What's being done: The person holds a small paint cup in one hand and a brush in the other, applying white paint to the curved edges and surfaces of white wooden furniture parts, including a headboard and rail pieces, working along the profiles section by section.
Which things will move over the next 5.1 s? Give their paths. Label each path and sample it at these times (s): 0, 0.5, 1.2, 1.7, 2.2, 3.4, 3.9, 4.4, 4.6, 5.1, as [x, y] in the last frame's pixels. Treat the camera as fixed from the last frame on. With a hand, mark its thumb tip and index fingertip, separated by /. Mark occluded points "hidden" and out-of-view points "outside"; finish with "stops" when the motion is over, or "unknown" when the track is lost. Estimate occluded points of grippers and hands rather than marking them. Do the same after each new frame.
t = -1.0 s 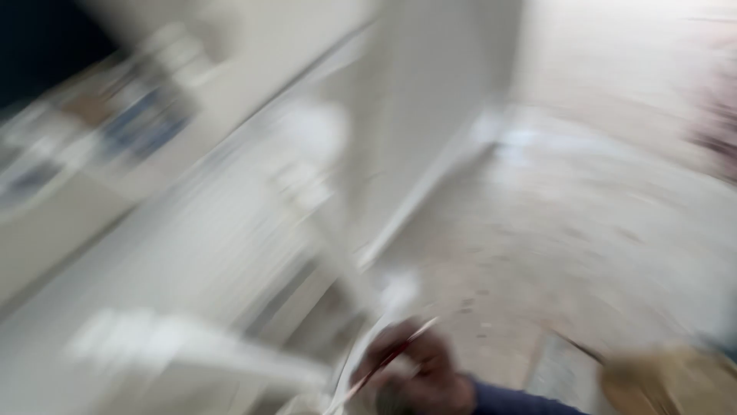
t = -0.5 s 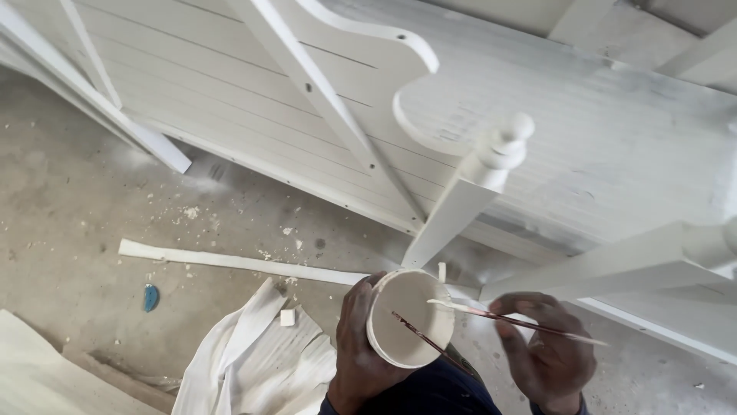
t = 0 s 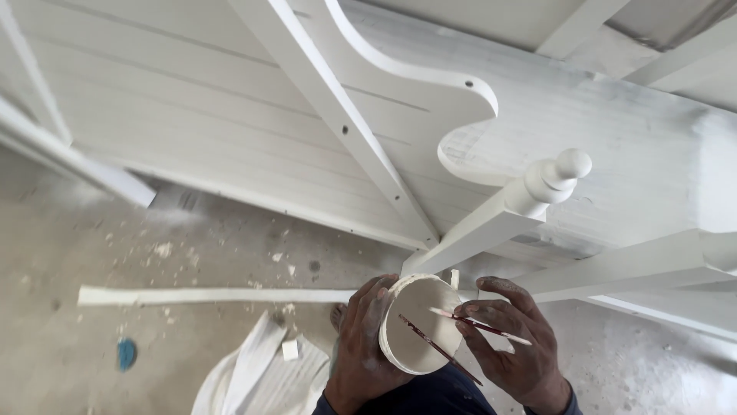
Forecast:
small white paint cup: [421, 324] [418, 307] [436, 280] [441, 278] [453, 271] [439, 254] [434, 253] [434, 248] stops
thin red paintbrush with white tip: [481, 326] [497, 315] [511, 312] [534, 318] [543, 287] [552, 287] [603, 230] [595, 219] [594, 217] [585, 208]
paint-spattered red paintbrush: [439, 349] [421, 325] [432, 298] [436, 295] [454, 294] [433, 270] [426, 268] [428, 264] stops
left hand: [435, 346]/[381, 286] [426, 337]/[387, 261] [431, 280]/[419, 216] [425, 277]/[436, 220] [443, 288]/[444, 209] [421, 257]/[431, 196] [413, 255]/[421, 197] [421, 257]/[421, 193] stops
right hand: [459, 321]/[471, 303] [476, 311]/[497, 291] [510, 313]/[551, 298] [528, 321]/[554, 304] [549, 290]/[536, 283] [565, 293]/[559, 278] [588, 231]/[601, 205] [581, 222]/[590, 195] [577, 219]/[586, 192] [565, 208]/[582, 173]

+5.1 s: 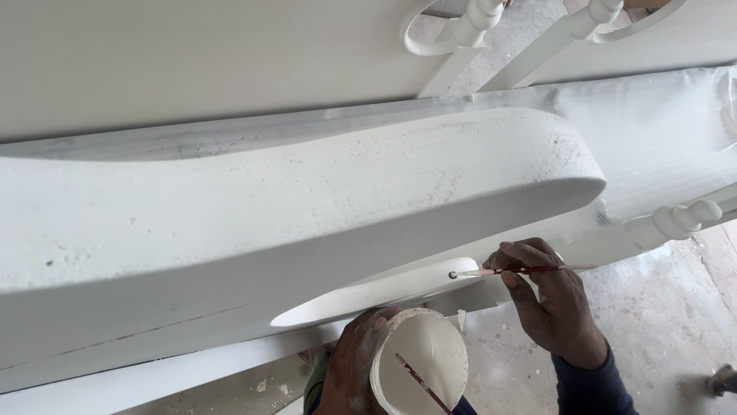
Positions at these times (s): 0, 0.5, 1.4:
right hand: [508, 272]/[507, 242] [496, 275]/[496, 244] [489, 277]/[489, 243]

